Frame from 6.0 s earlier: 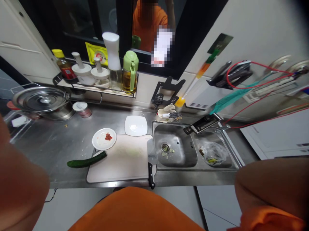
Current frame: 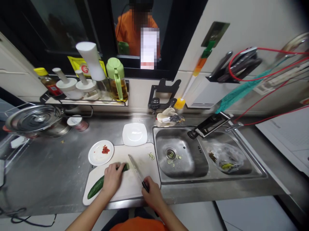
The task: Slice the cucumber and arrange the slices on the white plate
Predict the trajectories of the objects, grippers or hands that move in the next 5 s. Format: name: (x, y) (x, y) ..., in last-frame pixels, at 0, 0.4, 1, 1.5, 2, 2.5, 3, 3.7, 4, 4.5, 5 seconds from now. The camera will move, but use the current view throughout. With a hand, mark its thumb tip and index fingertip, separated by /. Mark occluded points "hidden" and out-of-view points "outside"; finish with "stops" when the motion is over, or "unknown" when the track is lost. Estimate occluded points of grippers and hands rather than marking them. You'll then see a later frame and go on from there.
green cucumber: (106, 180) (111, 181) (116, 182) stops
black-handled kitchen knife: (140, 175) (139, 175) (139, 171) (138, 177) (139, 179) (138, 178) (137, 176) (135, 171) (136, 170) (139, 179) (138, 178)
left hand: (119, 172)/(124, 164) (124, 171)/(126, 163) (127, 170)/(130, 164) stops
right hand: (146, 190)/(144, 185) (145, 187)/(141, 182) (145, 182)/(139, 174) (145, 189)/(139, 180) (146, 193)/(140, 183) (145, 190)/(139, 183) (144, 186)/(138, 181) (140, 178)/(135, 178) (141, 179)/(136, 175) (146, 191)/(139, 184) (145, 188)/(139, 184)

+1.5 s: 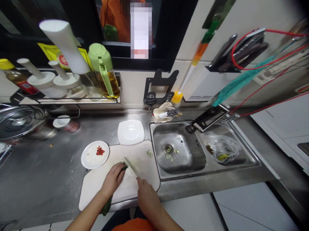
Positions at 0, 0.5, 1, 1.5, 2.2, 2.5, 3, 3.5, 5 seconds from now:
black-handled kitchen knife: (136, 177) (137, 180) (137, 179) (136, 177) (133, 171) (134, 170) (137, 180) (137, 179) (136, 178)
right hand: (144, 189)/(137, 180) (146, 194)/(138, 183) (145, 191)/(138, 184) (143, 187)/(137, 182) (139, 178)/(133, 178) (140, 180)/(134, 175) (145, 192)/(138, 184) (145, 189)/(138, 184) (143, 188)/(137, 184)

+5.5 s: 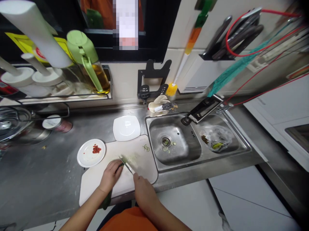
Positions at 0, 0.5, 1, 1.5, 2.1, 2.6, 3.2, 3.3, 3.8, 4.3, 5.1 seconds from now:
black-handled kitchen knife: (134, 173) (132, 170) (130, 167) (134, 168) (134, 174) (133, 173) (130, 168) (129, 167) (134, 169) (134, 174) (132, 171)
right hand: (142, 182)/(135, 179) (139, 179)/(133, 178) (135, 172)/(130, 172) (140, 176)/(135, 173) (141, 183)/(136, 180) (140, 181)/(135, 179) (135, 173)/(131, 174) (134, 173)/(130, 173) (140, 177)/(135, 174) (141, 183)/(135, 181) (138, 178)/(133, 177)

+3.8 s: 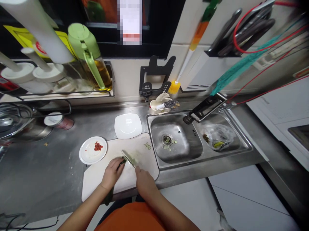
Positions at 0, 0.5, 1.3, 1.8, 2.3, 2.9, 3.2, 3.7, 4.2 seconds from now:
black-handled kitchen knife: (136, 167) (135, 171) (133, 169) (132, 166) (144, 159) (149, 167) (146, 173) (139, 169) (137, 174)
small stack of cucumber slices: hidden hidden hidden (126, 157) (137, 155) (137, 148) stops
left hand: (123, 164)/(124, 160) (123, 164)/(123, 161) (123, 164)/(124, 160) (122, 164)/(124, 160) (127, 163)/(127, 158) (139, 149)/(136, 148) (129, 153)/(128, 152) (122, 165)/(124, 160) (122, 165)/(124, 160)
right hand: (142, 175)/(137, 171) (143, 180)/(137, 178) (140, 175)/(134, 175) (137, 172)/(132, 171) (147, 163)/(144, 159) (152, 170)/(148, 167) (151, 180)/(148, 177) (144, 176)/(140, 174) (143, 183)/(138, 180)

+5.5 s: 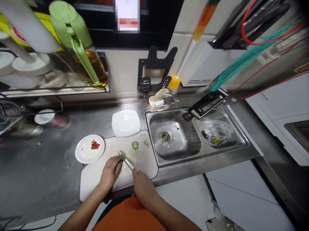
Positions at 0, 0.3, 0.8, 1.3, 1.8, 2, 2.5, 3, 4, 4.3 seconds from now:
black-handled kitchen knife: (133, 169) (131, 167) (130, 163) (133, 170) (133, 170) (132, 169) (130, 166) (129, 162) (141, 166) (144, 166)
thin cucumber slices: hidden hidden hidden hidden hidden hidden hidden (125, 156) (133, 156) (132, 155)
left hand: (120, 163)/(122, 159) (121, 163)/(122, 158) (120, 163)/(122, 158) (120, 163)/(122, 159) (120, 163)/(122, 159) (120, 163)/(122, 159) (120, 163)/(122, 159) (120, 163)/(122, 158) (124, 162)/(125, 156) (130, 152)/(130, 152)
right hand: (140, 176)/(134, 174) (138, 174)/(132, 173) (135, 168)/(130, 168) (141, 178)/(134, 175) (141, 178)/(134, 177) (140, 177)/(134, 175) (136, 172)/(131, 172) (135, 169)/(130, 167) (148, 174)/(142, 169) (151, 172)/(145, 169)

